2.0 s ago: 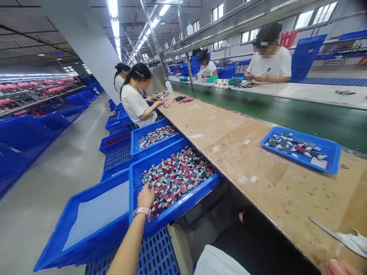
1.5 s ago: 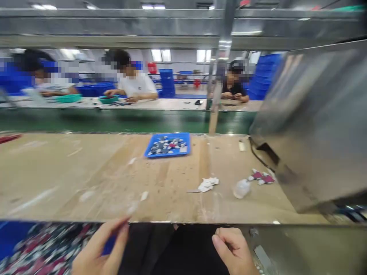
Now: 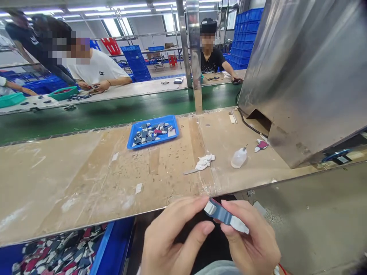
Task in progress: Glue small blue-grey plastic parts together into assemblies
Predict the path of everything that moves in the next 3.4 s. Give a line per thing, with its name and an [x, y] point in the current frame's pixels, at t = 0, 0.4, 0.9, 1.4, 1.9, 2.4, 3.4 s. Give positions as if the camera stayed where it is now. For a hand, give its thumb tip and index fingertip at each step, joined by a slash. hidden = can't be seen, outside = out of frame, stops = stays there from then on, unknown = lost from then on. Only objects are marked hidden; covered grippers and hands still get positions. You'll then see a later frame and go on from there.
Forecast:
blue-grey and maroon plastic assembly: [225, 216] [222, 227] [194, 193] [194, 183] [199, 182] [199, 183] [200, 185]
translucent glue bottle: [239, 158] [239, 158] [239, 158] [235, 159] [240, 165] [231, 178] [236, 175]
left hand: [206, 221]/[208, 202] [208, 225]/[211, 217] [191, 190]/[194, 185] [196, 185]/[196, 175] [193, 191]/[199, 187] [192, 191]/[200, 189] [195, 194]/[202, 194]
right hand: [224, 223]/[221, 207] [223, 232]/[217, 218] [235, 194]/[242, 174] [226, 167]/[231, 156] [244, 156]/[236, 160] [223, 177]/[225, 174] [238, 171]/[230, 172]

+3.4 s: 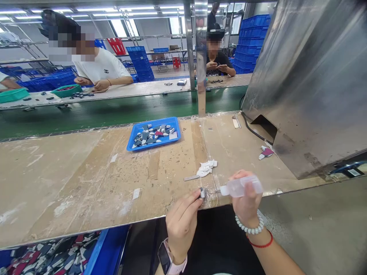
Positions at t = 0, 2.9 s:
translucent glue bottle: [243, 186] [240, 163]
left hand: [197, 203]/[204, 204] [200, 210]/[205, 197]
right hand: [244, 182]/[235, 182] [231, 170]/[242, 155]

